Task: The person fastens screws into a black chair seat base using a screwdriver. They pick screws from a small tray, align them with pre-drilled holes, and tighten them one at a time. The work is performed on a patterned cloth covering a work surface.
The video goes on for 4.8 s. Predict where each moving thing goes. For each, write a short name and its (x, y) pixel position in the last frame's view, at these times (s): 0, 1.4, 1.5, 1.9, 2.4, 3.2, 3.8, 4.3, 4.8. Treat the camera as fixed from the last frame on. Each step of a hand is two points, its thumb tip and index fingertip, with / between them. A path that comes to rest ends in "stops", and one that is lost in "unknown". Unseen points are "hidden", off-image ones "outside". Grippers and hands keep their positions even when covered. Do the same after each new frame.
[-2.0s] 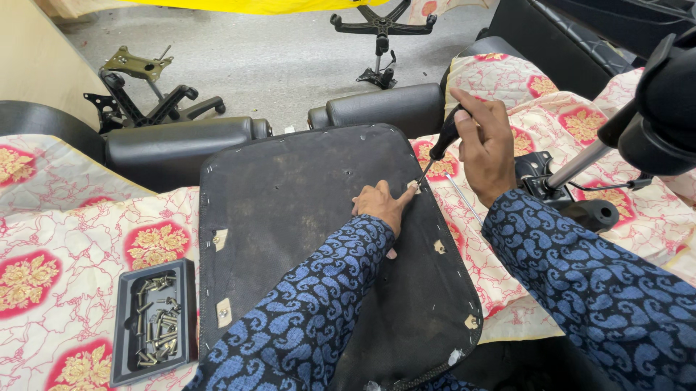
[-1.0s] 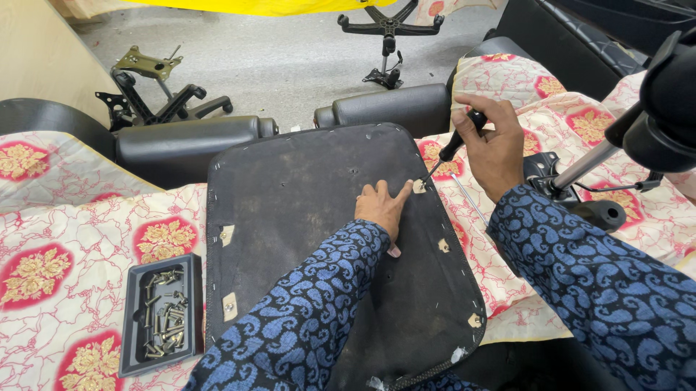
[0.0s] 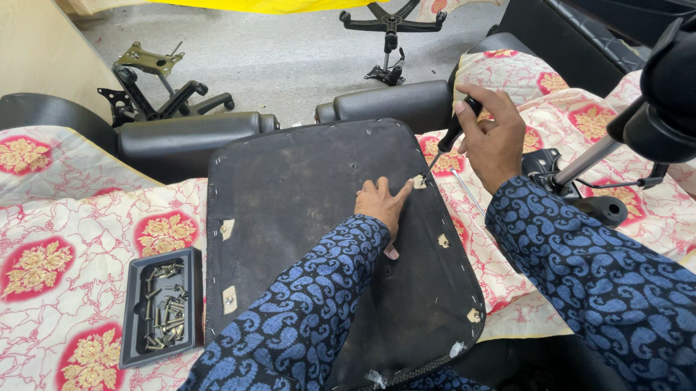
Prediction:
left hand: (386, 258)/(411, 181) (388, 234)/(416, 183) (386, 236)/(414, 181) (391, 223)/(416, 177) (391, 224)/(413, 178) (391, 227)/(414, 182) (390, 257)/(402, 181) (364, 275)/(364, 206) (350, 276)/(347, 208)
right hand: (460, 108)/(461, 89) (451, 114)/(449, 88) (443, 115)/(442, 93) (451, 110)/(450, 87) (458, 108)/(458, 84) (468, 108)/(461, 81) (473, 112)/(472, 80) (468, 116)/(468, 81) (467, 110)/(458, 90)

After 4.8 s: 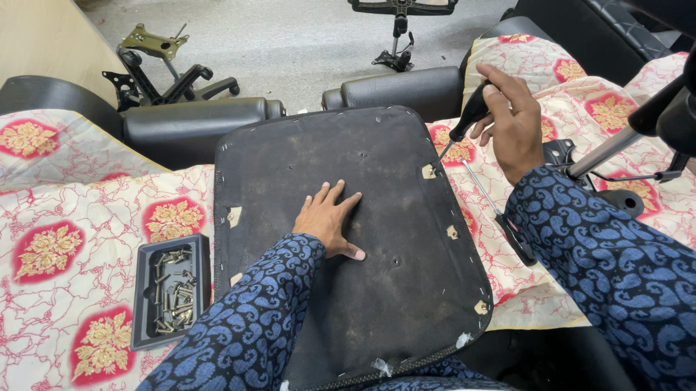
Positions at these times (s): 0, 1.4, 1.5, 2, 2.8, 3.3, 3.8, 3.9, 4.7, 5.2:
left hand: (360, 263)/(358, 194) (365, 260)/(361, 193) (368, 255)/(362, 193) (366, 250)/(360, 193) (368, 252)/(362, 192) (415, 245)/(420, 175) (408, 241)/(426, 170) stops
right hand: (486, 91)/(477, 71) (474, 100)/(480, 82) (480, 100)/(483, 80) (476, 102)/(483, 76) (486, 103)/(487, 66) (496, 99)/(490, 84) (485, 85)/(481, 74) (485, 85)/(479, 79) (471, 90)/(470, 70) (467, 86)/(463, 74)

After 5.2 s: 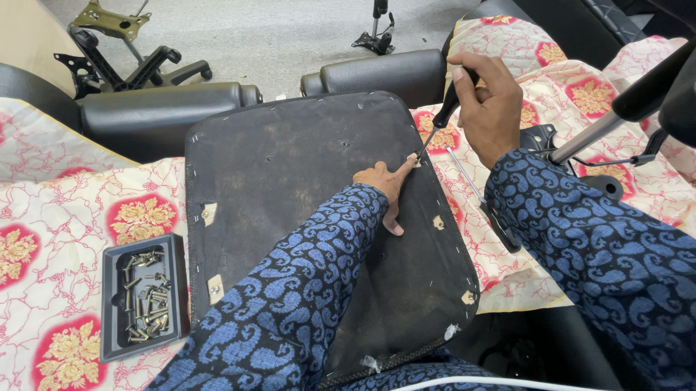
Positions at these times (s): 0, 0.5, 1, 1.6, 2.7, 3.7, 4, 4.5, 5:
right hand: (457, 74)/(452, 61) (458, 73)/(455, 55) (462, 73)/(460, 46) (469, 74)/(466, 52) (463, 83)/(465, 63) (466, 84)/(465, 62) (473, 85)/(469, 53) (481, 84)/(471, 57) (473, 86)/(467, 55)

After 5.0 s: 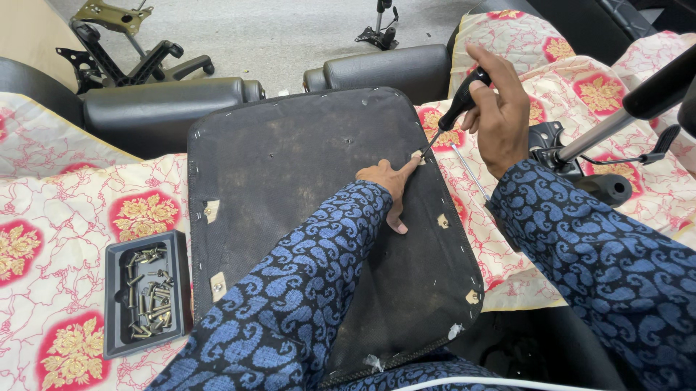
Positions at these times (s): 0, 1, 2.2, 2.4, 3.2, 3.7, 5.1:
right hand: (475, 84)/(469, 53) (475, 86)/(470, 53) (461, 80)/(460, 63) (475, 82)/(464, 61) (468, 85)/(468, 65) (460, 79)/(463, 59) (464, 82)/(462, 65)

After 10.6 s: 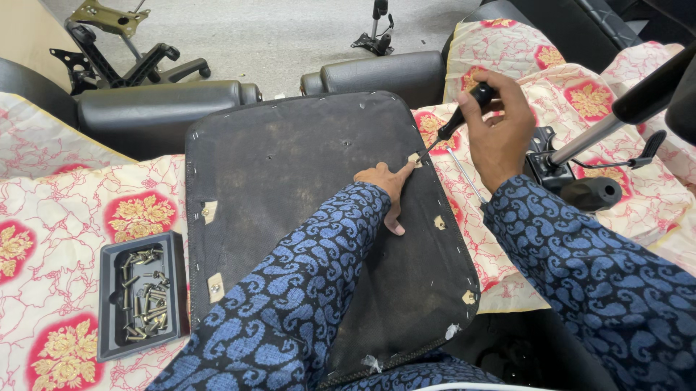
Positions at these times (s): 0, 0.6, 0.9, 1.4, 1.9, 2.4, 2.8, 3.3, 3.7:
black-handled screwdriver: (451, 126) (491, 203) (474, 200) (464, 205) (464, 205) hidden hidden hidden hidden
left hand: (399, 236)/(410, 163) (400, 241)/(406, 160) (402, 240)/(408, 162) (399, 236)/(382, 168) (255, 264)/(242, 251) (166, 302)/(152, 296) (158, 309)/(146, 299) (164, 304)/(144, 299) (164, 304)/(149, 299)
right hand: (463, 97)/(477, 81) (519, 216)/(516, 219) (487, 221)/(497, 214) (452, 196)/(453, 190) (313, 220)/(310, 214) (173, 292)/(147, 275) (168, 307)/(142, 288) (162, 259)/(146, 262) (166, 264)/(138, 263)

